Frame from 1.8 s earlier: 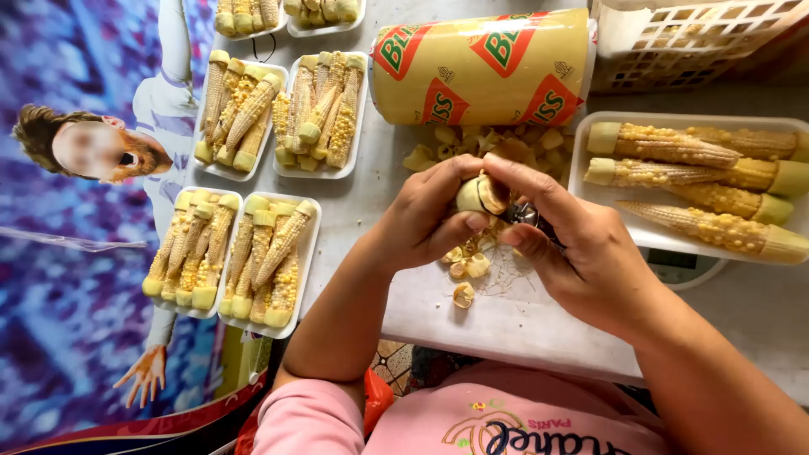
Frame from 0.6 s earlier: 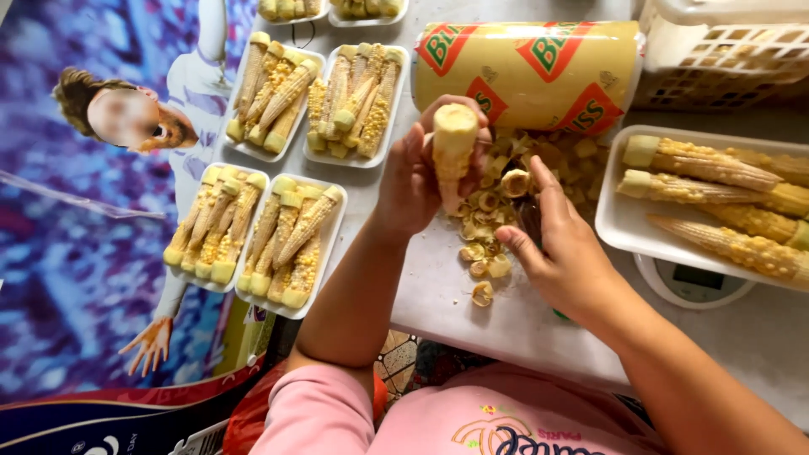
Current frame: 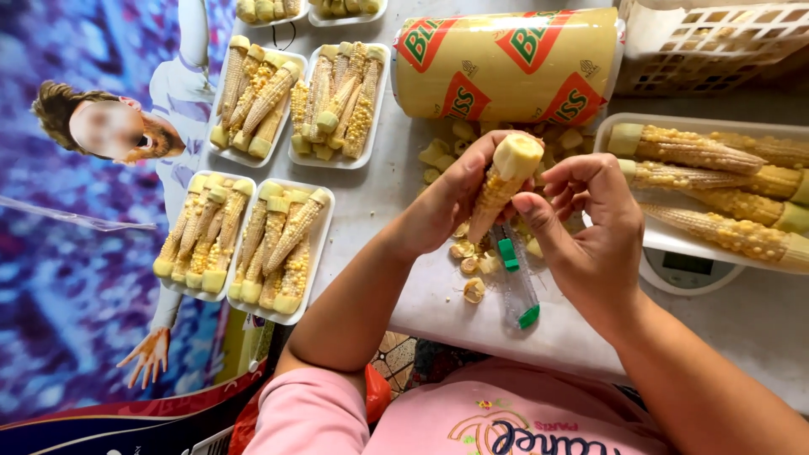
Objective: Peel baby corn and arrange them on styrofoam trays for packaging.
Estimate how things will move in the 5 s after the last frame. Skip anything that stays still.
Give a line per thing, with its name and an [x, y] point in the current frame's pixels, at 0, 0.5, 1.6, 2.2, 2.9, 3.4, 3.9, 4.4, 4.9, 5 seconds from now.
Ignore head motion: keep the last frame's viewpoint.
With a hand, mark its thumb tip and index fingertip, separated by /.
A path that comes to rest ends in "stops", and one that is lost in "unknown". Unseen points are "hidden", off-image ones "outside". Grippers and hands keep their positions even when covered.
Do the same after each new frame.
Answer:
baby corn with bumpy yellow kernels: [502, 185] [504, 192] [514, 202] [502, 194] [492, 193] [461, 189] [461, 187] [465, 185] [451, 163] [461, 169]
left hand: [479, 159]/[532, 149] [512, 180]/[539, 166] [513, 193]/[523, 150] [492, 186]/[534, 154] [498, 171]/[532, 144] [429, 121]/[526, 150] [431, 117]/[523, 137] [444, 120]/[525, 148] [429, 101]/[486, 110] [441, 108]/[496, 117]
right hand: [521, 196]/[550, 185] [539, 177]/[532, 184] [565, 174]/[559, 183] [577, 165]/[578, 171] [620, 158]/[621, 158] [574, 171]/[550, 130] [572, 184]/[536, 185] [554, 168]/[558, 179] [549, 163]/[555, 140] [507, 191]/[520, 157]

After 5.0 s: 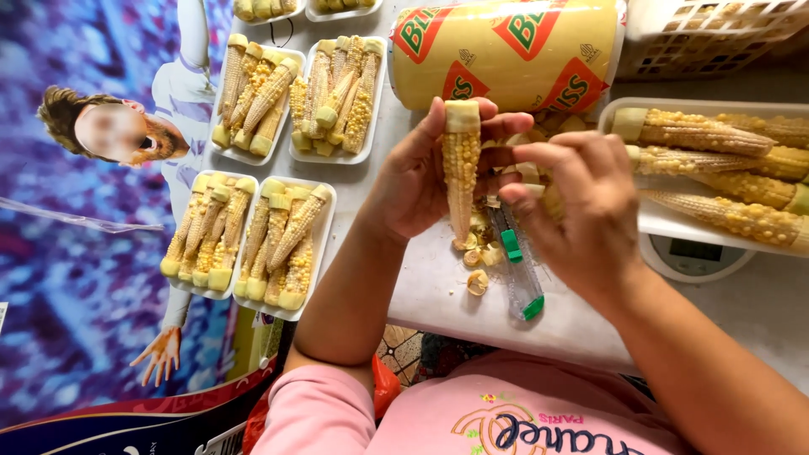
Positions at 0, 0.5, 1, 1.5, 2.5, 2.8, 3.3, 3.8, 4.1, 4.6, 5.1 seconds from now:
baby corn with bumpy yellow kernels: [461, 164] [469, 158] [484, 148] [446, 148] [456, 165] [435, 155] [456, 141] [444, 134] [455, 137] [456, 151] [622, 173]
left hand: [439, 103]/[495, 110] [435, 106]/[482, 101] [446, 112]/[474, 105] [418, 99]/[453, 84] [431, 111]/[464, 103] [404, 101]/[442, 85] [408, 102]/[440, 94] [392, 96]/[425, 88] [408, 99]/[439, 96] [417, 111]/[451, 85] [445, 153]/[477, 111]
right hand: [508, 186]/[522, 151] [528, 175]/[548, 199] [534, 170]/[539, 182] [529, 170]/[538, 183] [512, 186]/[490, 187] [538, 185]/[553, 217] [517, 183]/[534, 206] [526, 181]/[533, 189] [502, 187]/[511, 186] [505, 187]/[519, 157] [652, 191]/[653, 157]

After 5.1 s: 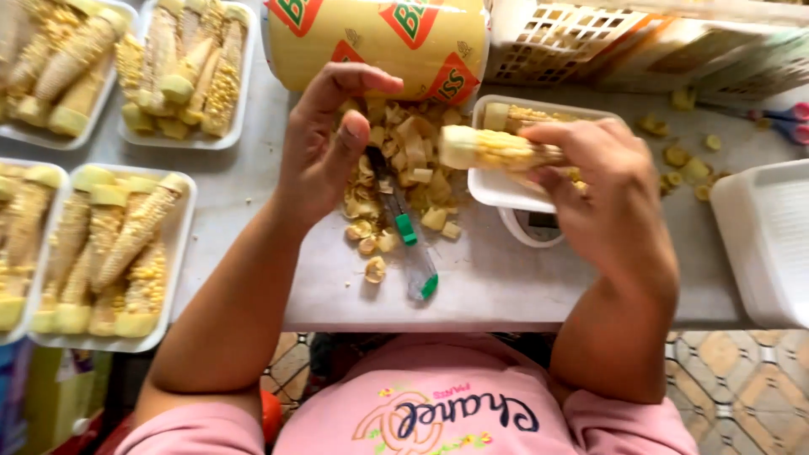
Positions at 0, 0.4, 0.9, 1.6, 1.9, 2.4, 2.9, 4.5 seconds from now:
baby corn with bumpy yellow kernels: [503, 149] [535, 168] [543, 169] stops
left hand: [360, 118]/[381, 82] [334, 85]/[362, 75] [332, 82]/[355, 102] [316, 63]/[309, 63] [319, 57]/[318, 47] [294, 63]/[327, 73] [335, 63]/[327, 63] [295, 77]/[282, 69]
right hand: [522, 167]/[522, 137] [557, 184]/[557, 159] [593, 170]/[613, 145] [684, 258]/[718, 248] [670, 268]/[686, 258] [655, 260]/[679, 248] [649, 259]/[670, 247] unknown

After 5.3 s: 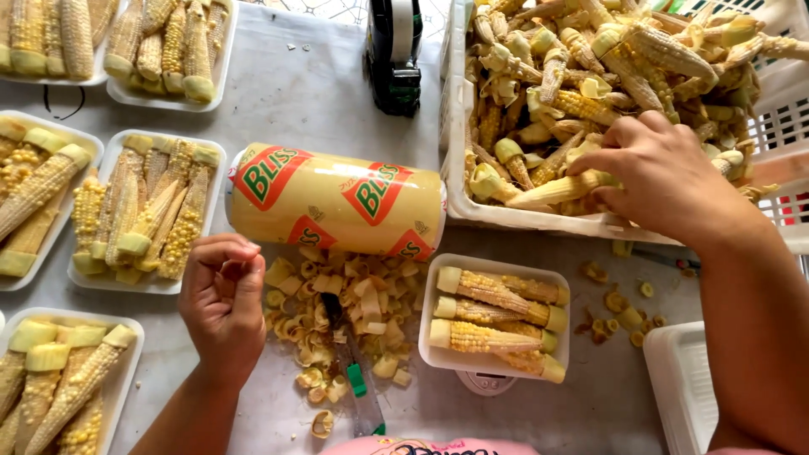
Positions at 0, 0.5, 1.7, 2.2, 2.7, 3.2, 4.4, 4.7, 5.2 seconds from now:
slender pale baby corn: [562, 190] [738, 79] [255, 305] [240, 286] [273, 315] [306, 308] [311, 325] [316, 323] [308, 325]
clear and green utility knife: [354, 374] [354, 374] [345, 334] [359, 350] [363, 359] [392, 350] [394, 359] [398, 393] [393, 394]
left hand: [256, 260]/[250, 260] [262, 264]/[256, 265] [240, 302]/[270, 276] [214, 274]/[251, 254] [277, 308]/[287, 273] [315, 318]/[304, 245] [299, 308]/[338, 277] [323, 317]/[323, 275] [297, 296]/[346, 270]
right hand: [597, 199]/[576, 170] [753, 107]/[695, 106] [345, 371]/[343, 337] [355, 359]/[358, 316] [355, 360]/[351, 304] [374, 350]/[395, 322] [367, 365]/[393, 303] [426, 329]/[359, 326] [406, 347]/[362, 331]

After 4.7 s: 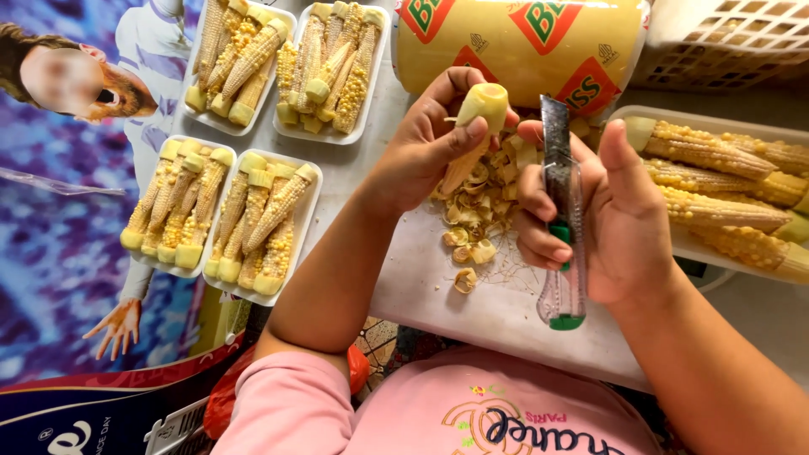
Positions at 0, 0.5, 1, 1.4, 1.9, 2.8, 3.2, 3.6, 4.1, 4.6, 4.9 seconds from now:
slender pale baby corn: [473, 134] [466, 132] [473, 133] [501, 139] [501, 141] [504, 152] [506, 151] [509, 151] [508, 149] [507, 151] [494, 142]
clear and green utility knife: [561, 215] [554, 214] [542, 219] [537, 191] [535, 192] [537, 174] [532, 173] [531, 173] [537, 169] stops
left hand: [481, 126]/[484, 90] [458, 94]/[509, 87] [466, 104]/[507, 92] [502, 151]/[523, 125] [498, 158]/[515, 115] [511, 173]/[515, 123] [512, 173]/[513, 120] [511, 169]/[512, 119] [514, 167]/[510, 119] [510, 172]/[509, 127] [497, 161]/[506, 121]
right hand: [612, 128]/[522, 132] [581, 151]/[526, 134] [554, 172]/[537, 142] [540, 192]/[539, 132] [528, 196]/[543, 118] [529, 190]/[519, 139] [531, 189]/[527, 121] [528, 188]/[528, 123] [529, 183]/[521, 116] [532, 180]/[523, 131] [528, 184]/[521, 114]

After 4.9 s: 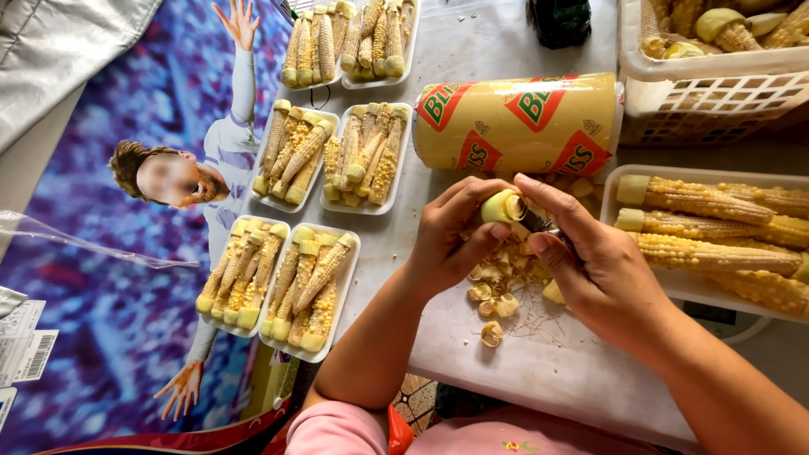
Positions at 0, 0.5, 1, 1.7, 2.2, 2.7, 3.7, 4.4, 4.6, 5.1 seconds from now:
slender pale baby corn: [499, 209] [497, 206] [465, 207] [516, 226] [533, 234] [495, 209] [522, 221] [487, 203] stops
clear and green utility knife: [541, 224] [575, 210] [558, 255] [535, 315] stops
left hand: [502, 224]/[509, 190] [498, 223]/[507, 191] [439, 196]/[488, 174] [503, 236]/[520, 201] [523, 228]/[544, 202] [485, 184]/[516, 166] [513, 210]/[526, 174] [463, 173]/[482, 145] stops
right hand: [535, 241]/[521, 184] [558, 221]/[556, 168] [503, 271]/[509, 217] [535, 238]/[545, 245] [578, 212]/[587, 215] [636, 193]/[655, 190] [538, 214]/[540, 219] [556, 197]/[551, 194] [548, 207]/[546, 209] [554, 206]/[544, 204]

